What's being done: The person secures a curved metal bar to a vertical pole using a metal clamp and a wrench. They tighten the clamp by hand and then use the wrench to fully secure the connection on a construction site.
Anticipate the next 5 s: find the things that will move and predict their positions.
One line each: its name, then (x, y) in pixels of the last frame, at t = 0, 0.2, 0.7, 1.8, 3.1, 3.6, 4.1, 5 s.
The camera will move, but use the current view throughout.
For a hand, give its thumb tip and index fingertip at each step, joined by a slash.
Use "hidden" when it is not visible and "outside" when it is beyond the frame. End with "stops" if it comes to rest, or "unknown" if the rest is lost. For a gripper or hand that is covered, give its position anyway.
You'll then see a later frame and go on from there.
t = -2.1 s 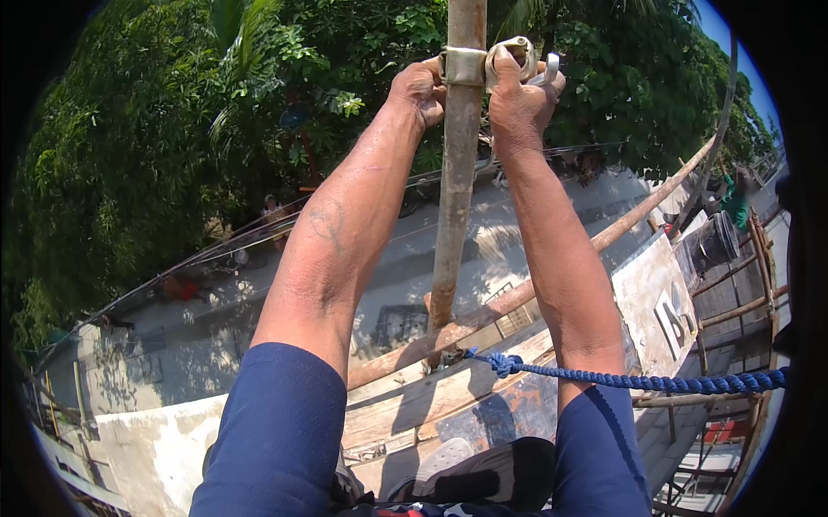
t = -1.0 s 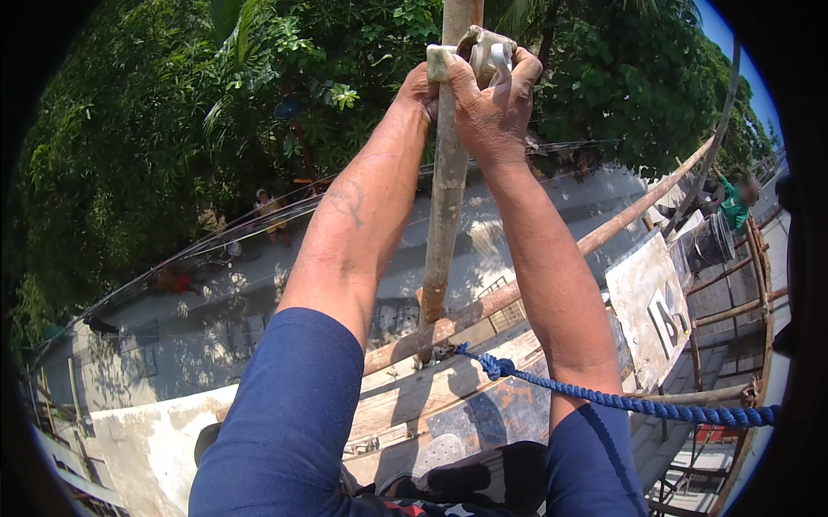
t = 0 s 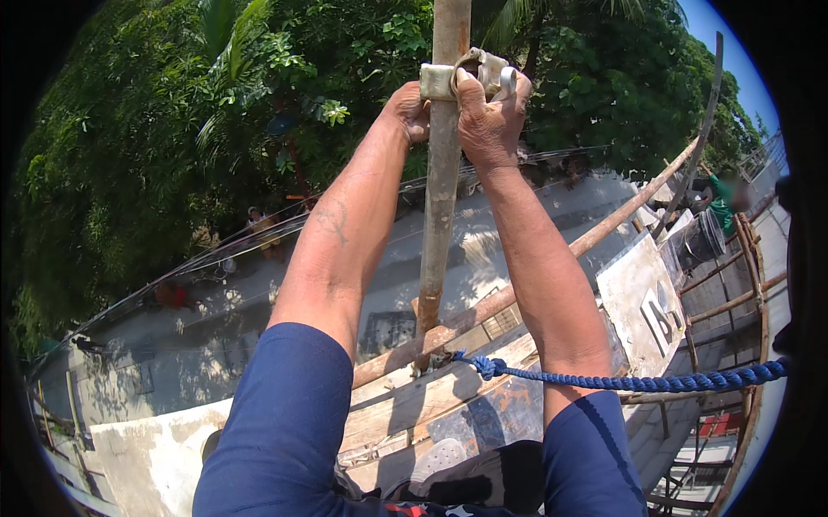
silver ring wrench: (506, 85) (496, 86) (494, 74) (507, 68) (500, 62) stops
left hand: (439, 67)/(458, 75) (445, 72)/(466, 73) (435, 67)/(454, 63) (437, 61)/(459, 57) (447, 58)/(464, 61) (440, 60)/(455, 61) stops
right hand: (459, 74)/(495, 68) (455, 75)/(495, 67) (460, 63)/(496, 60) (466, 60)/(505, 52) (465, 74)/(458, 62) (466, 61)/(502, 53) stops

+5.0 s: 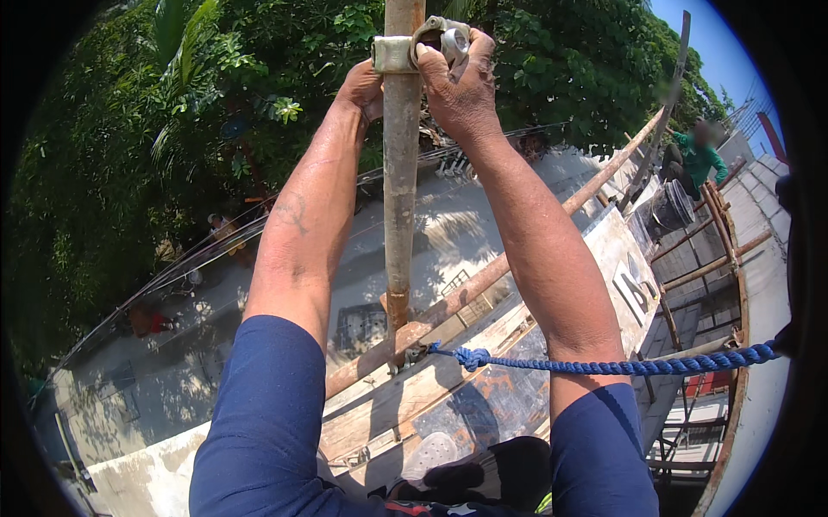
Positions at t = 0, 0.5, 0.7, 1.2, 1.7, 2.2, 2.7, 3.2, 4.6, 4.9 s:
metal scaffold swivel clamp: (415, 48) (415, 47) (415, 47) (425, 42) (435, 40) (432, 42) (427, 66) (423, 76) (430, 75) (449, 108)
silver ring wrench: (457, 47) (443, 48) (443, 48) (461, 58) (516, 97) (510, 5) (483, 203) (512, 147) (485, 114) (526, 219)
left hand: (399, 53)/(411, 53) (397, 55)/(411, 48) (389, 42)/(414, 51) (404, 28)/(414, 46) (401, 30)/(411, 51) (390, 29)/(412, 52) (374, 31)/(410, 50) (374, 33)/(413, 48) (392, 32)/(408, 54) (392, 39)/(393, 55)
right hand: (417, 51)/(462, 32) (413, 55)/(453, 35) (415, 58)/(453, 32) (413, 55)/(459, 35) outside/(475, 6) (462, 6)/(467, 8) (475, 117)/(454, 138) (453, 99)/(466, 113) (429, 130)/(437, 116) (500, 150)/(497, 158)

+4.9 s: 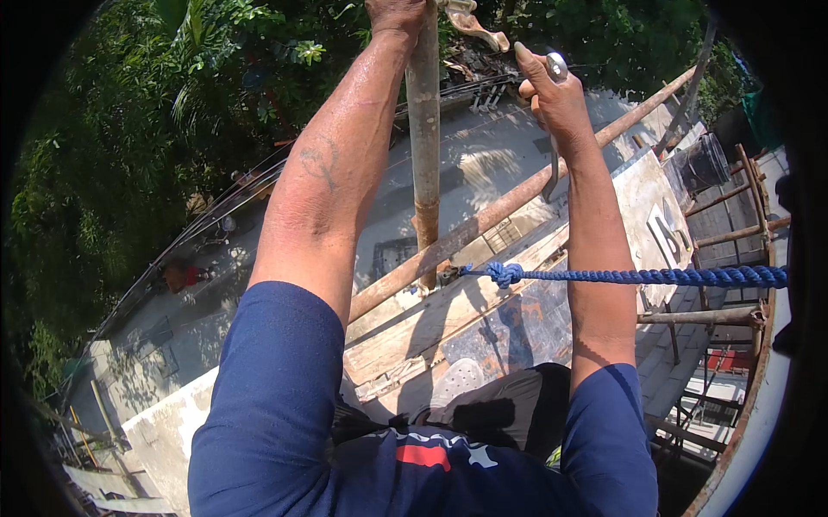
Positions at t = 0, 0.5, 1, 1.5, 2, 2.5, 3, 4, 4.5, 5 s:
metal scaffold swivel clamp: (466, 18) (480, 32) outside outside (454, 16) (454, 16) (454, 16) (451, 20) (461, 25) outside
silver ring wrench: (554, 129) (467, 359) (396, 317) (403, 283) (327, 239) (254, 120) (265, 115) (356, 95) (523, 149) outside
long rusty curved metal bar: (479, 222) (479, 222) (559, 194) (596, 243) (413, 127) (337, 4) outside outside outside (382, 2)
left hand: outside outside outside outside outside (168, 492)/(175, 444) (421, 55)/(370, 35) outside outside outside
right hand: (522, 58)/(522, 71) (455, 310)/(453, 316) (395, 276)/(396, 282) (375, 257)/(365, 253) (319, 162)/(314, 172) (235, 13)/(246, 26) (243, 15)/(247, 39) outside (526, 61)/(519, 74) outside

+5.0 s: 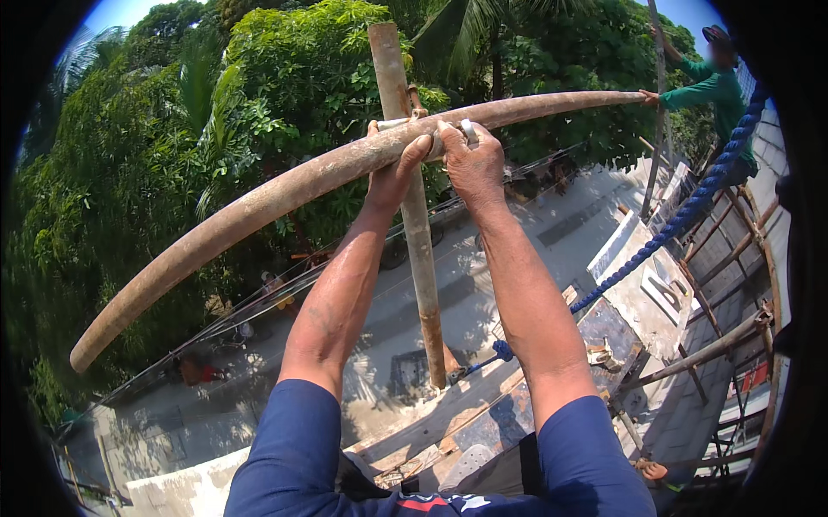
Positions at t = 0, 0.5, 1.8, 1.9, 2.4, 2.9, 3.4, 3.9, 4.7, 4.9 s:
metal scaffold swivel clamp: (427, 140) (425, 145) (416, 137) (425, 142) (426, 141) (440, 134) (435, 164) (433, 165) (434, 144) (438, 141)
silver ring wrench: (468, 134) (471, 136) (461, 129) (472, 125) (471, 114) (422, 67) (476, 87) (442, 69) (456, 106) (439, 95)
long rusty curved metal bar: (378, 150) (363, 152) (369, 147) (370, 154) (369, 153) (356, 164) (361, 159) stops
left hand: (425, 143)/(400, 121) (401, 138)/(377, 117) (403, 140)/(384, 112) (405, 139)/(381, 112) (406, 144)/(371, 116) (415, 147)/(399, 125) (411, 145)/(405, 125) stops
right hand: (439, 124)/(447, 135) (447, 126)/(456, 137) (432, 130)/(447, 138) (429, 122)/(441, 130) (425, 117)/(443, 114) (398, 94)/(422, 93) (448, 99)/(450, 79) (418, 93)/(425, 71) (430, 115)/(448, 109) (422, 119)/(449, 115)

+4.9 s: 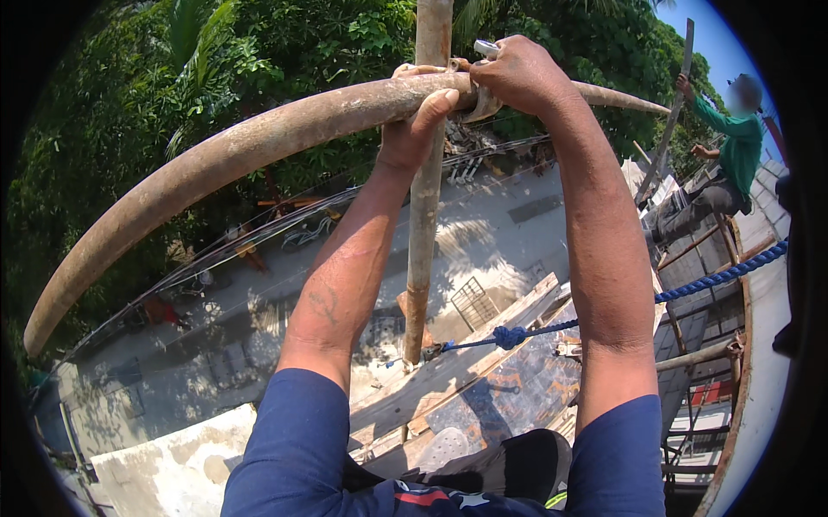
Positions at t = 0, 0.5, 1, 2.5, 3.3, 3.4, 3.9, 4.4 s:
metal scaffold swivel clamp: (480, 100) (474, 91) (472, 95) (462, 93) stops
silver ring wrench: (488, 50) (518, 64) (508, 73) (493, 68) (490, 70) (495, 77) (493, 74) (504, 63)
left hand: (454, 98)/(444, 75) (455, 98)/(448, 79) (455, 97)/(449, 75) (445, 93)/(415, 64) stops
right hand: (464, 71)/(491, 74) (473, 48)/(478, 60) (478, 78)/(488, 56) (470, 71)/(485, 67) (469, 75)/(494, 72) (472, 77)/(493, 74) (470, 73)/(494, 68) (483, 71)/(497, 73)

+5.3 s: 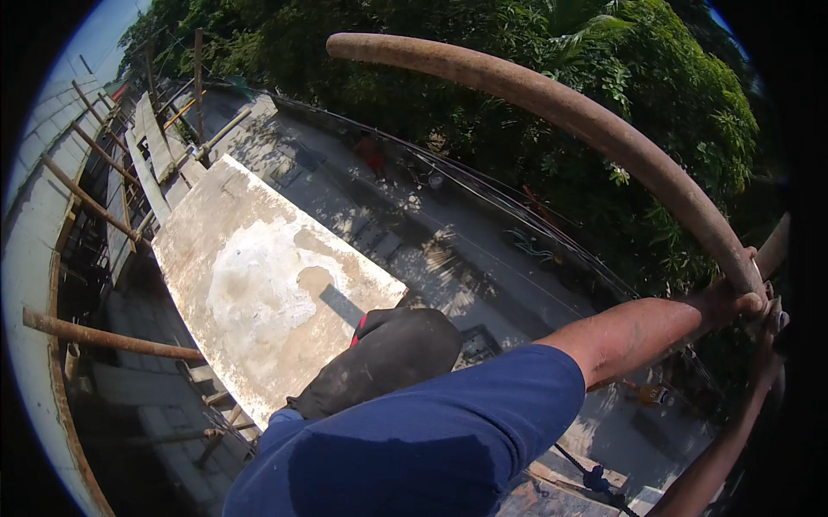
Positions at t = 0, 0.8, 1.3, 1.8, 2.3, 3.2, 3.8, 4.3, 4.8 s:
metal scaffold swivel clamp: (771, 310) (753, 293) (753, 297) (753, 296) (755, 301) (756, 305) (755, 303) (756, 289) (756, 290)
silver ring wrench: (781, 321) (770, 296) (773, 294) (773, 293) (771, 303) (774, 308) (772, 306) (770, 295) (770, 295)
long rusty curved metal bar: (653, 168) (725, 249) (728, 253) (729, 255) (726, 254) (726, 255) (726, 256) (730, 262) (736, 268)
left hand: (755, 305)/(756, 252) (752, 293)/(746, 243) (749, 286)/(745, 241) (751, 288)/(745, 241) (753, 296)/(748, 245) (755, 298)/(749, 242) (755, 296)/(749, 243) (746, 317)/(749, 268) (749, 304)/(751, 269)
right hand: (769, 309)/(771, 300) (760, 305)/(768, 307) (764, 304)/(768, 306) (763, 302)/(768, 304) (763, 305)/(769, 316) (767, 300)/(775, 309) (764, 311)/(771, 310) (766, 289)/(765, 306) (760, 298)/(769, 305)

